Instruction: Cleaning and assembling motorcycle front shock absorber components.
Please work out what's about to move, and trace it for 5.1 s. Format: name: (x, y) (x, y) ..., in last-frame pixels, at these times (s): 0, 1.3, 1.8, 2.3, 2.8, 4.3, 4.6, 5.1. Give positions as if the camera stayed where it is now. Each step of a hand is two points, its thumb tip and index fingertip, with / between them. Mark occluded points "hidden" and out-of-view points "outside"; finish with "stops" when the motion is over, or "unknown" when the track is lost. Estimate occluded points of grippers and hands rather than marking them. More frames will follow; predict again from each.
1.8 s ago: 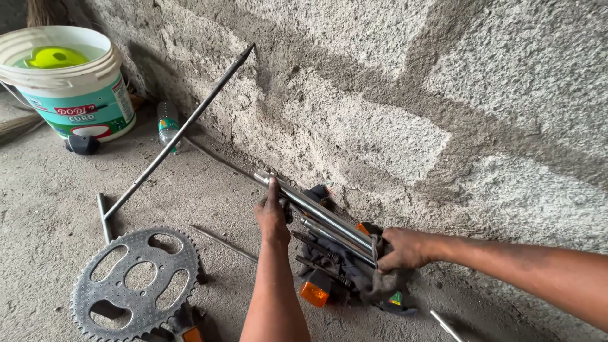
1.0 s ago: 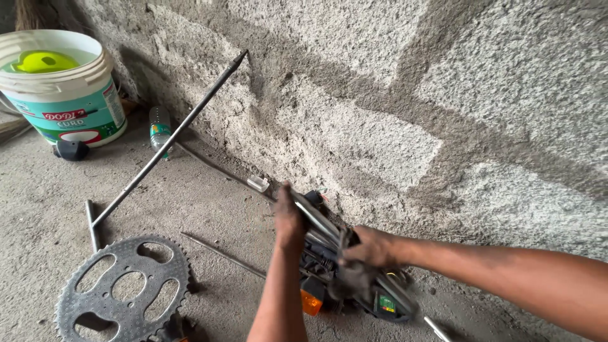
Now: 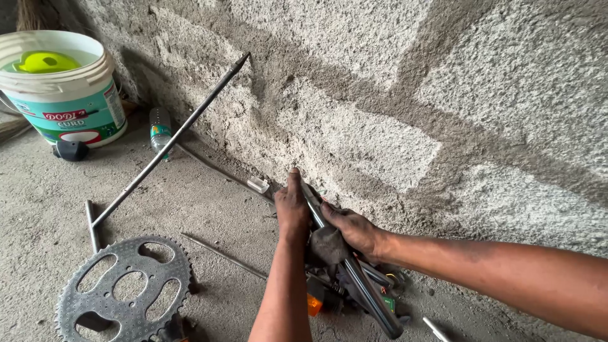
chrome fork tube: (346, 256) (295, 245) (297, 228) (286, 225) (281, 210) (285, 224) (295, 226) (310, 239)
dirty grey rag: (329, 246) (370, 202) (334, 278) (335, 257) (344, 237) (351, 264) (337, 215) (284, 225)
left hand: (294, 171)/(307, 195) (232, 169)/(245, 179) (230, 164)/(244, 171) (200, 181)/(213, 186) (199, 172)/(210, 168) (208, 178)/(237, 189) (228, 172)/(257, 186) (246, 178)/(259, 187)
right hand: (328, 206)/(319, 237) (363, 204)/(350, 203) (326, 274)/(340, 269) (335, 261)/(349, 256) (343, 224)/(346, 235) (344, 255)/(358, 258) (334, 162)/(327, 188) (277, 236)/(313, 230)

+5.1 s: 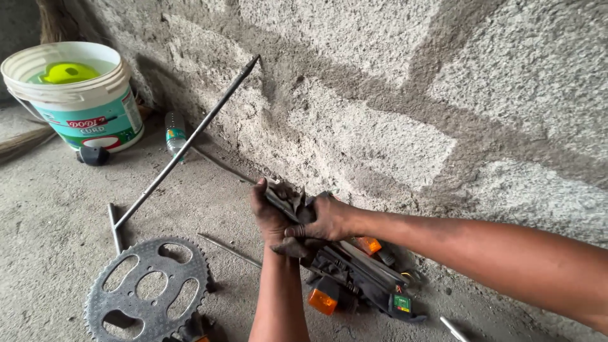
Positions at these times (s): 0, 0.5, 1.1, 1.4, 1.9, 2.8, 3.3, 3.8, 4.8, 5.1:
chrome fork tube: (323, 239) (297, 241) (329, 206) (320, 215) (307, 217) (288, 192) (303, 194) (298, 212) (281, 201) (266, 199)
dirty grey rag: (297, 226) (361, 288) (382, 259) (369, 272) (299, 181) (354, 211) (307, 206) (350, 247) (357, 190) (351, 160)
left hand: (259, 180)/(272, 189) (233, 189)/(246, 187) (273, 182)/(306, 176) (356, 217)/(355, 197) (339, 241)/(345, 235) (253, 214)/(253, 209) (300, 204)/(278, 206) (275, 199)/(276, 206) (248, 207)/(246, 212) (239, 201)/(236, 207)
right hand: (291, 237)/(326, 231) (350, 284)/(369, 272) (376, 250)/(379, 264) (361, 257)/(365, 257) (308, 175)/(308, 177) (350, 214)/(352, 207) (301, 210)/(305, 180) (344, 254)/(348, 249) (372, 195)/(371, 191) (349, 163)/(350, 160)

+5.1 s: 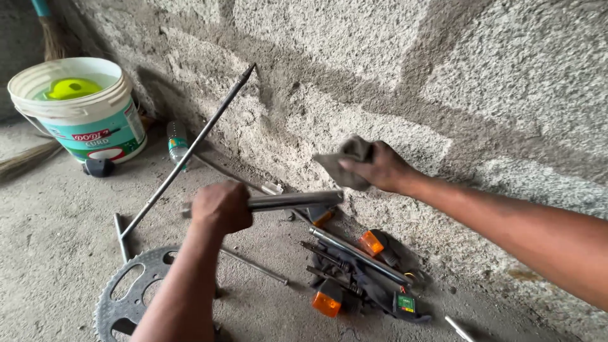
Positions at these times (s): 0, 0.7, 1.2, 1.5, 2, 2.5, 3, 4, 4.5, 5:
chrome fork tube: (264, 203) (308, 216) (282, 209) (226, 211) (276, 207) (290, 208) (291, 202) (263, 211) (269, 205) (273, 224)
dirty grey rag: (346, 162) (312, 203) (330, 211) (367, 225) (322, 169) (307, 212) (320, 206) (373, 205) (352, 225) (340, 186)
left hand: (238, 206)/(234, 212) (276, 207)/(278, 211) (254, 213)/(254, 217) (204, 220)/(200, 225) (248, 213)/(247, 214) (264, 211)/(265, 208) (271, 206)/(267, 210) (240, 219)/(239, 219) (245, 207)/(241, 216) (254, 259)/(254, 253)
right hand: (343, 165)/(345, 162) (311, 239)/(321, 238) (351, 227)/(346, 217) (376, 257)/(353, 210) (323, 158)/(325, 168) (325, 234)/(306, 219) (335, 219)/(342, 207) (370, 165)/(363, 187) (349, 195)/(352, 204) (343, 189)/(350, 196)

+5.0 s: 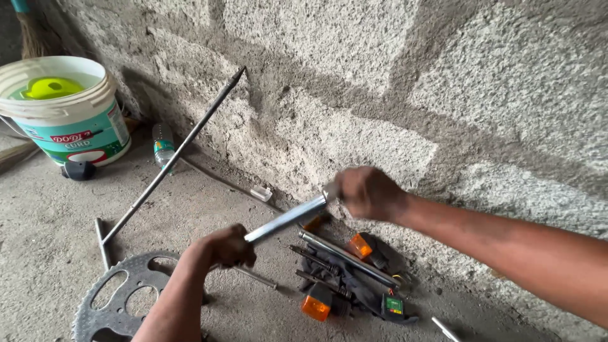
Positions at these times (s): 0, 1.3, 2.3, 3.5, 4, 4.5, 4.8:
chrome fork tube: (268, 229) (274, 218) (278, 219) (303, 233) (302, 234) (308, 207) (319, 230)
dirty grey rag: (334, 191) (367, 256) (391, 226) (316, 229) (314, 230) (317, 200) (324, 193)
left hand: (248, 264)/(248, 259) (248, 207)/(249, 217) (261, 232)/(258, 231) (295, 220)/(300, 209) (294, 217)/(301, 208) (312, 220)/(297, 211) (314, 229)/(331, 232)
right hand: (338, 194)/(344, 201) (352, 236)/(347, 242) (368, 205)/(365, 221) (298, 250)/(293, 234) (296, 254)/(288, 235) (299, 212)/(299, 205) (302, 178)/(314, 182)

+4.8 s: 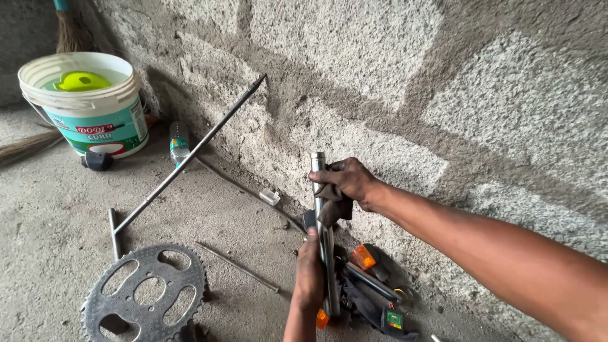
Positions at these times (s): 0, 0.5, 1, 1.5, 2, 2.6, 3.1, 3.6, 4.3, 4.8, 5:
chrome fork tube: (325, 234) (295, 214) (317, 217) (277, 226) (288, 238) (295, 236) (276, 237) (283, 221) (292, 222) (295, 227) (291, 221)
dirty grey rag: (333, 198) (389, 288) (376, 280) (300, 260) (310, 292) (283, 222) (295, 272) (321, 281) (322, 273) (327, 283) (321, 271)
left hand: (321, 232)/(336, 237) (275, 201)/(293, 197) (274, 192)/(295, 188) (261, 203)/(271, 197) (266, 207)/(280, 204) (283, 209)/(292, 205) (255, 209)/(271, 207) (262, 190)/(277, 185) (269, 190)/(283, 189) stops
right hand: (313, 181)/(324, 187) (340, 262)/(343, 252) (345, 256)/(352, 245) (278, 264)/(294, 254) (289, 278)/(297, 276) (281, 232)/(293, 232) (296, 285)/(309, 288) (315, 281)/(312, 282) (316, 266)/(317, 275) (325, 258)/(311, 272) (311, 266)/(313, 264)

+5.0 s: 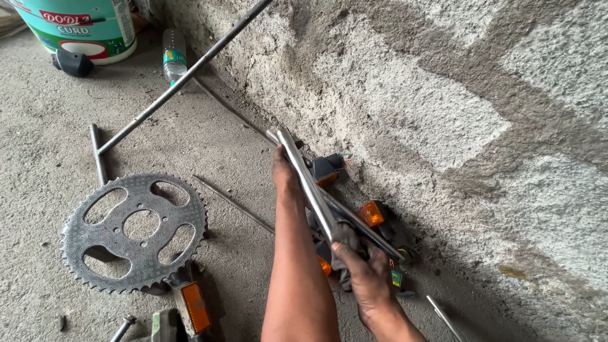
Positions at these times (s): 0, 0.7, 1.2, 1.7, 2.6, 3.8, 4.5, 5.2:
left hand: (279, 147)/(297, 145) (279, 149)/(293, 144) (276, 143)/(295, 138) (299, 142)/(308, 146) (307, 140)/(310, 147) (280, 148)/(295, 144) (279, 151)/(293, 148) (284, 155)/(295, 152)
right hand: (336, 245)/(334, 241) (324, 255)/(342, 246) (336, 260)/(342, 246) (333, 268)/(333, 259) (330, 263)/(331, 257) (330, 264)/(329, 257) (329, 260)/(335, 253) (330, 258)/(334, 250)

